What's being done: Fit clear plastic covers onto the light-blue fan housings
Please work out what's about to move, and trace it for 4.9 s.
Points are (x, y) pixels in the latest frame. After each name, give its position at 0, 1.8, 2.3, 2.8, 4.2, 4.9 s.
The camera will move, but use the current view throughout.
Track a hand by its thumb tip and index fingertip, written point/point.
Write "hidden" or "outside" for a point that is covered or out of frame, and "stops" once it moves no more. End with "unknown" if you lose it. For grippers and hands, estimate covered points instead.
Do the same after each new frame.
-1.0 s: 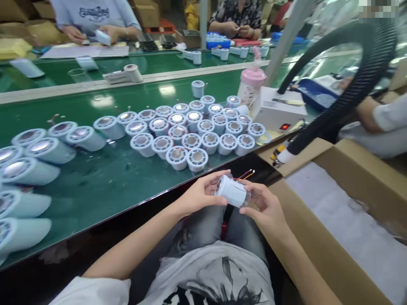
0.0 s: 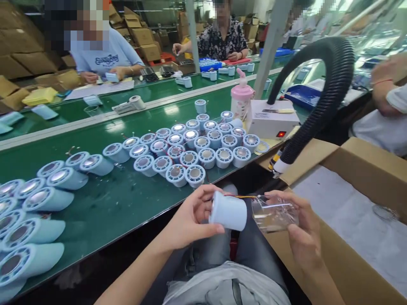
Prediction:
light-blue fan housing: (228, 211) outside outside outside outside hidden
clear plastic cover: (275, 213) (194, 265) (204, 248) (214, 231) (224, 218) (228, 226)
light-blue fan housing: (146, 165) (146, 165) (147, 173) (123, 200) (215, 220) (217, 230)
left hand: (226, 231)/(222, 195) outside (161, 171)/(148, 174) (140, 198)/(128, 198) (221, 237)/(220, 200) (222, 254)/(223, 204)
right hand: (284, 220)/(277, 196) (201, 263)/(200, 249) unknown

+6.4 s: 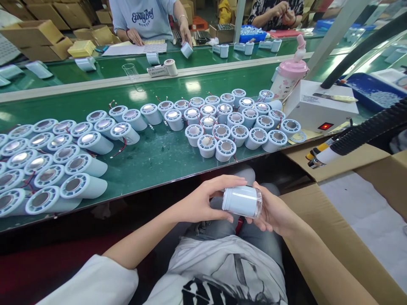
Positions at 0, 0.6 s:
right hand: (248, 181)/(242, 209) (253, 215)/(251, 199)

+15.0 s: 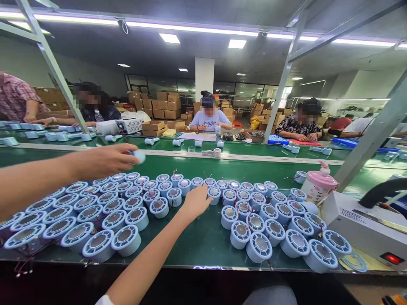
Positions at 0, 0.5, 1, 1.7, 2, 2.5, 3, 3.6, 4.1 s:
light-blue fan housing: (214, 195) (213, 202) outside outside outside outside outside outside outside
left hand: (153, 157)/(161, 160) (182, 201)/(186, 195) (262, 275)/(270, 300) outside outside outside/(305, 304) outside/(303, 296) outside outside/(369, 298)

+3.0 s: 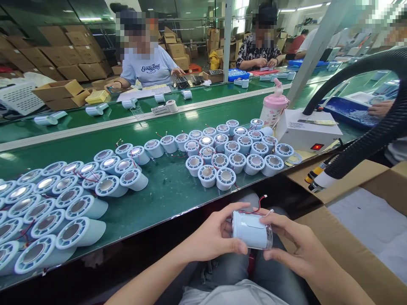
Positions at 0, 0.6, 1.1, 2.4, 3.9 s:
clear plastic cover: (259, 233) (314, 200) (300, 207) (286, 248) (299, 252)
light-blue fan housing: (250, 230) (302, 192) (289, 200) (274, 245) (271, 240)
left hand: (253, 257)/(251, 206) (319, 189)/(312, 183) (299, 210)/(293, 185) (270, 282)/(289, 222) (271, 278)/(280, 242)
right hand: (265, 250)/(258, 223) (312, 206)/(315, 195) (296, 217)/(302, 201) (300, 259)/(283, 229) (299, 221)/(284, 247)

